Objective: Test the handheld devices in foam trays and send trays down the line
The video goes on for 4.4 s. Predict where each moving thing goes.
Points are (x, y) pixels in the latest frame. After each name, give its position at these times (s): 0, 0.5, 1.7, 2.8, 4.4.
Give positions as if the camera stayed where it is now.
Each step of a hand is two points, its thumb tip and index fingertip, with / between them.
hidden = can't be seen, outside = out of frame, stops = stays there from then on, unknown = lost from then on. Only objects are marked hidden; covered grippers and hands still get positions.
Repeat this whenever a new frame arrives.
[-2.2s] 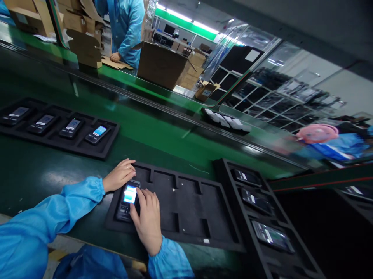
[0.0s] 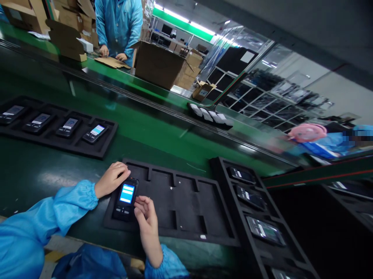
black foam tray: (172, 202) (172, 202) (172, 202) (166, 204) (181, 129)
black handheld device: (125, 199) (125, 200) (122, 195) (158, 120) (158, 120)
black foam tray: (54, 126) (54, 126) (54, 126) (54, 126) (59, 133)
left hand: (130, 171)/(127, 178) (129, 169)/(124, 179) (120, 164)/(123, 174) (118, 169)/(117, 155) (142, 209)/(143, 205)
right hand: (137, 206)/(138, 198) (135, 209)/(139, 196) (126, 217)/(128, 198) (172, 235)/(178, 220) (97, 162)/(97, 153)

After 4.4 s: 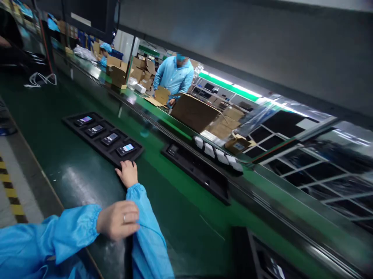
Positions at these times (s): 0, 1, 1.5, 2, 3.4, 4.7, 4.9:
black foam tray: (103, 137) (161, 257) outside stops
black handheld device: (84, 121) (134, 196) outside outside outside (153, 274) (134, 201)
left hand: (135, 228)/(137, 226) (141, 203)/(140, 183) (169, 275)/(168, 234) outside/(172, 253) outside/(164, 245) (152, 258)/(154, 212) (138, 200)/(138, 178)
right hand: (114, 169)/(118, 162) outside outside outside outside outside/(165, 278) outside/(165, 278)

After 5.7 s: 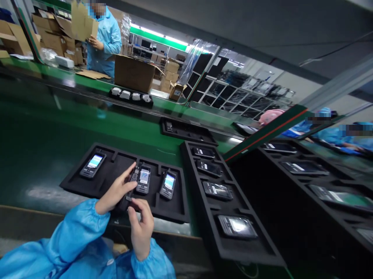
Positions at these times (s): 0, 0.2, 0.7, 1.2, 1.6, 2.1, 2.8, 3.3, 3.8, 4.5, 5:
black handheld device: (132, 186) (136, 193) (133, 195) (133, 195) (134, 197) (135, 192) (118, 174) stops
black handheld device: (143, 179) (143, 179) (143, 179) (143, 179) (143, 179) (143, 179) (144, 180) (147, 194) (137, 195) (137, 192) (139, 192)
left hand: (135, 179)/(133, 163) (140, 190)/(139, 171) (135, 195)/(132, 170) (133, 206)/(132, 171) (135, 209)/(135, 176) (135, 201)/(134, 173) (143, 176)/(141, 158) (150, 187)/(154, 171) (140, 186)/(140, 170) (136, 205)/(138, 174) (136, 197)/(139, 173)
right hand: (132, 207)/(130, 201) (135, 210)/(133, 210) (128, 217)/(137, 194) (129, 216)/(137, 194) (132, 214)/(138, 193) (132, 211)/(137, 192) (145, 202)/(157, 187) (145, 209)/(146, 204) (133, 211)/(141, 192) (132, 212)/(139, 190) (137, 211)/(142, 191)

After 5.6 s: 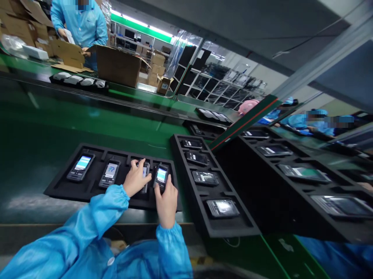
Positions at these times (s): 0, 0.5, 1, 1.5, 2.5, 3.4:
black handheld device: (161, 178) (155, 182) (142, 188) (126, 196) (132, 200) (132, 200)
left hand: (149, 175)/(145, 160) (145, 181)/(146, 170) unknown
right hand: (155, 184)/(166, 175) (147, 186)/(166, 172) (140, 209)/(139, 203) (135, 212)/(137, 191) (137, 214)/(138, 193) (133, 216)/(137, 193)

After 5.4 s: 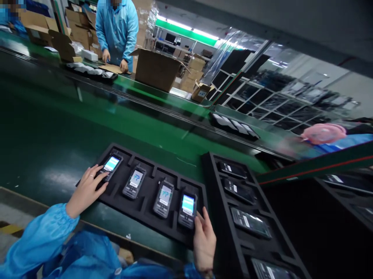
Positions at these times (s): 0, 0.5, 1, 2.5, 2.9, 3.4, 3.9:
left hand: (105, 182)/(108, 175) (107, 182)/(110, 174) (100, 184)/(112, 178) (119, 172)/(117, 159) (119, 172)/(116, 159) (114, 174)/(111, 163) (112, 175)/(109, 165)
right hand: (195, 215)/(203, 209) (149, 205)/(146, 196) (192, 232)/(194, 224) (192, 229)/(191, 222) stops

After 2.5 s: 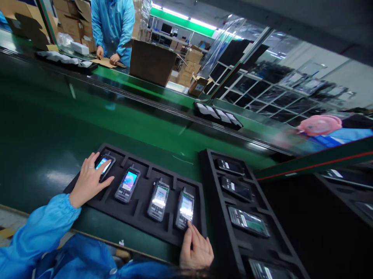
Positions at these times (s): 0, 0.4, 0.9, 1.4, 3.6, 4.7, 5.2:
left hand: (111, 175)/(109, 160) (111, 174)/(107, 160) (106, 176)/(103, 164) (103, 178)/(100, 168) (96, 182)/(102, 177) (106, 175)/(106, 163) (112, 175)/(110, 162)
right hand: (188, 231)/(188, 222) (188, 230)/(188, 222) (188, 230)/(187, 220) (186, 231)/(186, 222) (194, 216)/(193, 207) (193, 214)/(195, 205) (195, 215)/(196, 204)

